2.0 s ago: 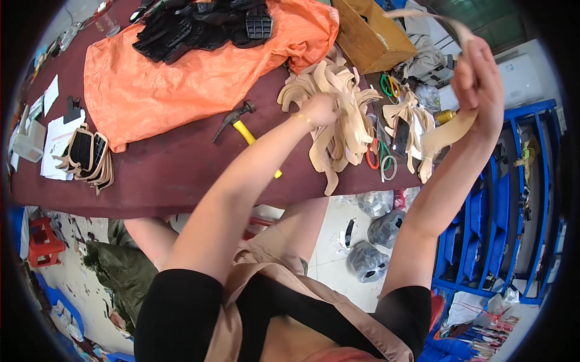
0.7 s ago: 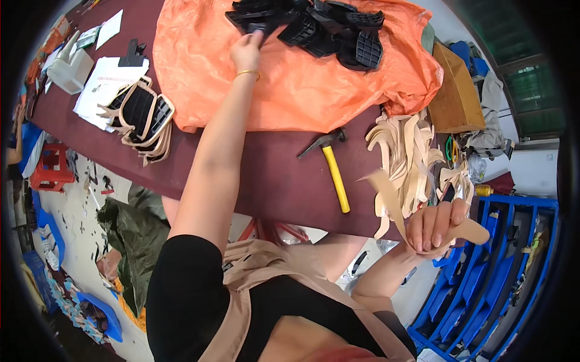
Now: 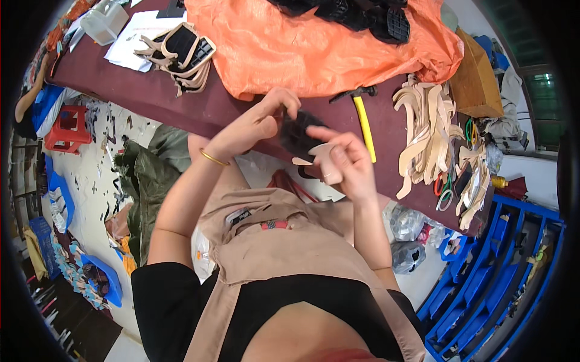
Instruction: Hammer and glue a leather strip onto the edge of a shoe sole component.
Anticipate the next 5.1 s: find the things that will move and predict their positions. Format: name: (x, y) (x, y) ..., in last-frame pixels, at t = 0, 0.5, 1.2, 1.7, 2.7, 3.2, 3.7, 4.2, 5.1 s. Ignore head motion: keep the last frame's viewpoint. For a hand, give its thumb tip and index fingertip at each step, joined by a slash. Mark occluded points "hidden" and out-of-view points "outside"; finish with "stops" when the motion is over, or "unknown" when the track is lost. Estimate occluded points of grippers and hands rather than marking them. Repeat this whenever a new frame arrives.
beige leather strip: (328, 165) (333, 173) (316, 177) (316, 178) (307, 165) (302, 164) (307, 161) (310, 175) (312, 130)
black shoe sole piece: (301, 134) (294, 191) (291, 196) (291, 197) (288, 196) (286, 189) (287, 175) (289, 193) (295, 134)
left hand: (285, 129)/(292, 116) (305, 163)/(310, 155) (303, 170)/(300, 162) (303, 171)/(302, 164) (308, 169)/(304, 160) (295, 151)/(292, 149) (293, 134)/(287, 135) (300, 148)/(301, 156) (283, 126)/(297, 119)
right hand: (337, 148)/(327, 147) (345, 171)/(342, 166) (320, 164)/(315, 169) (317, 168)/(314, 171) (308, 168)/(308, 170) (314, 168)/(311, 171) (307, 174)/(303, 179) (308, 172)/(315, 183) (313, 133)/(329, 134)

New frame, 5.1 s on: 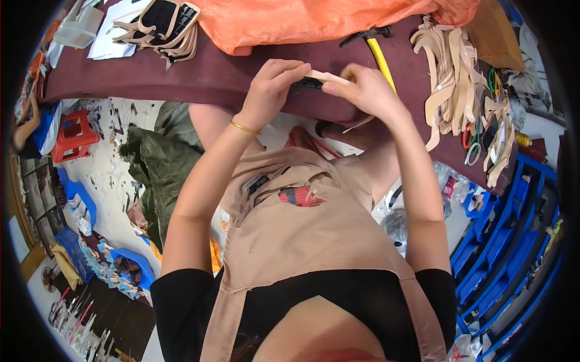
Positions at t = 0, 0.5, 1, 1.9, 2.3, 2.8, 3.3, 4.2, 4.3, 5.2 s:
beige leather strip: (328, 79) (339, 74) (335, 80) (316, 75) (302, 76) (297, 79) (298, 81) (288, 63) (287, 62) (267, 49)
black shoe sole piece: (308, 84) (320, 83) (326, 86) (290, 112) (288, 118) (287, 121) (287, 123) (293, 108) (293, 107) (283, 94)
left hand: (293, 77)/(308, 67) (291, 77)/(312, 65) (291, 77)/(321, 68) (306, 102)/(289, 97) (298, 97)/(290, 95) (291, 94)/(292, 87) (291, 98)/(292, 91) (282, 81)/(287, 74) (282, 80)/(287, 74) (245, 63)/(306, 55)
right hand: (329, 81)/(347, 82) (345, 67)/(356, 82) (340, 77)/(346, 94) (381, 100)/(382, 100) (355, 100)/(354, 102) (352, 101)/(352, 103) (357, 98)/(357, 99) (330, 100)/(325, 103) (330, 101)/(325, 103) (337, 112)/(331, 102)

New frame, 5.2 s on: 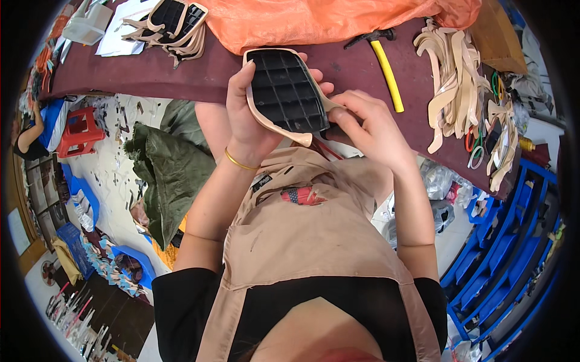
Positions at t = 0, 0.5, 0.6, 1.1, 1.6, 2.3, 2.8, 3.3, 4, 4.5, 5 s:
beige leather strip: (270, 49) (261, 41) (263, 39) (300, 41) (293, 40) (327, 29) (358, 37) (350, 71) (353, 135) (348, 61) (326, 82)
black shoe sole piece: (285, 92) (280, 88) (279, 86) (308, 93) (297, 97) (326, 90) (351, 82) (343, 112) (337, 131) (345, 84) (326, 109)
left hand: (248, 62)/(307, 55) (249, 58)/(294, 52) (252, 58)/(293, 51) (309, 95)/(313, 44) (267, 98)/(337, 46) (312, 55)/(344, 45) (325, 104)/(335, 92) (335, 81)/(338, 70) (344, 93)/(346, 81) (340, 101)/(335, 81) (312, 113)/(319, 112)
right hand: (338, 111)/(332, 102) (331, 125)/(322, 136) (331, 123)/(319, 137) (339, 130)/(324, 139) (329, 122)/(318, 143) (350, 104)/(331, 102) (371, 95)/(359, 94) (358, 92)/(352, 83) (347, 84)/(340, 89) (354, 78)/(354, 88) (390, 63)/(395, 56)

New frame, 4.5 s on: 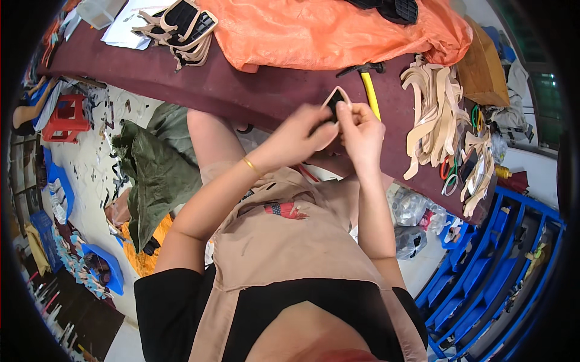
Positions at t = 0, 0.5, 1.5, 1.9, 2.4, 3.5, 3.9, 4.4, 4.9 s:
beige leather strip: (340, 89) (315, 107) (314, 107) (312, 106) (261, 89) (293, 82) (293, 80) (303, 80) (290, 72)
black shoe sole piece: (333, 110) (311, 131) (309, 132) (308, 132) (274, 112) (296, 110) (304, 108) (312, 107) (304, 103)
yellow-handled hammer: (370, 91) (375, 88) (349, 129) (346, 133) (327, 137) (379, 106) stops
left hand: (328, 126)/(325, 106) (298, 134)/(304, 134) (296, 131)/(301, 131) (296, 129)/(301, 131) (262, 119)/(267, 118) (276, 108)/(291, 110) (286, 110)/(295, 113) (306, 139)/(299, 125) (299, 129)/(293, 119)
right hand: (342, 105)/(341, 115) (377, 93)/(382, 87) (358, 132)/(357, 113) (353, 138)/(354, 119) (330, 146)/(332, 128) (346, 119)/(350, 107) (325, 122)/(327, 122) (324, 126)/(319, 128) (328, 125)/(324, 125)

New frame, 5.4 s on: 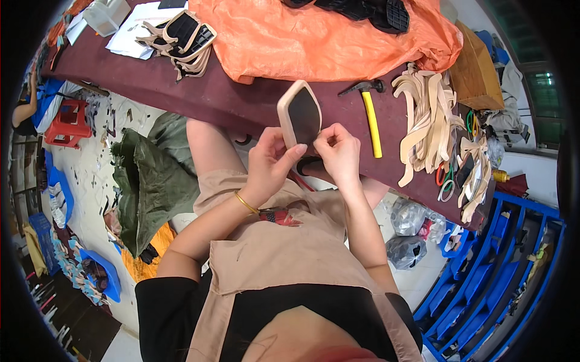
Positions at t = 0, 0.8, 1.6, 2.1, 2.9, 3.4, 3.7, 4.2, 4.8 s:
beige leather strip: (290, 92) (285, 87) (289, 87) (299, 91) (305, 85) (325, 75) (342, 104) (339, 105) (315, 124)
black shoe sole piece: (303, 116) (295, 118) (297, 120) (300, 119) (310, 110) (313, 96) (323, 110) (318, 109) (311, 110)
yellow-handled hammer: (371, 113) (371, 113) (371, 113) (371, 113) (371, 113) (396, 101) (363, 120) (360, 103) (338, 115)
left hand: (301, 147)/(293, 139) (292, 144)/(286, 131) (280, 127)/(285, 125) (275, 116)/(293, 116) (301, 139)/(304, 139) (289, 130)/(296, 123) (300, 137)/(303, 134) (291, 130)/(297, 124) (293, 128)/(294, 124)
right hand: (321, 136)/(321, 138) (317, 137)/(319, 144) (322, 128)/(308, 131) (311, 131)/(309, 133) (327, 125)/(326, 125) (397, 107)/(400, 101) (366, 126)/(372, 111) (361, 113)/(366, 98) (342, 127)/(345, 111)

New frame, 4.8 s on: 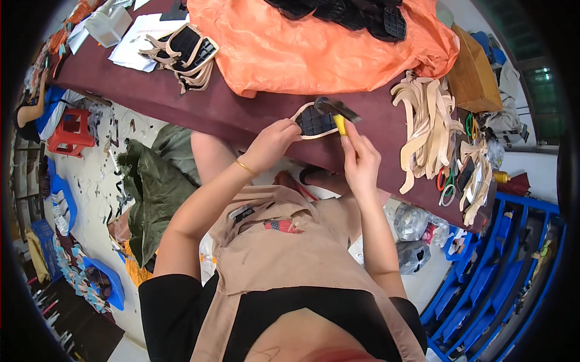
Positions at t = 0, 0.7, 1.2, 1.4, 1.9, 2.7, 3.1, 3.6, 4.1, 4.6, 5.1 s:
beige leather strip: (319, 136) (340, 99) (284, 85) (278, 85) (208, 49) (208, 52) (200, 40) stops
black shoe sole piece: (314, 121) (324, 114) (286, 108) (279, 109) (194, 46) (190, 52) (184, 48) stops
yellow-handled hammer: (341, 127) (344, 170) (318, 147) (308, 140) (368, 126) (366, 118) stops
left hand: (297, 139)/(298, 135) (325, 110)/(325, 94) (284, 101)/(273, 93) (280, 102)/(270, 88) (199, 42)/(204, 22) (206, 74)/(221, 48) (194, 86)/(213, 42) (199, 75)/(214, 41) (202, 82)/(217, 43) (165, 16)/(161, 13) unknown
right hand: (344, 138)/(347, 122) (347, 178)/(350, 166) (322, 156)/(326, 141) (316, 147)/(313, 134) (369, 133)/(371, 118) (368, 124)/(370, 114) (215, 74)/(227, 60) (221, 66)/(231, 63) (228, 68)/(234, 63) (350, 144)/(358, 134) (347, 137)/(350, 127)

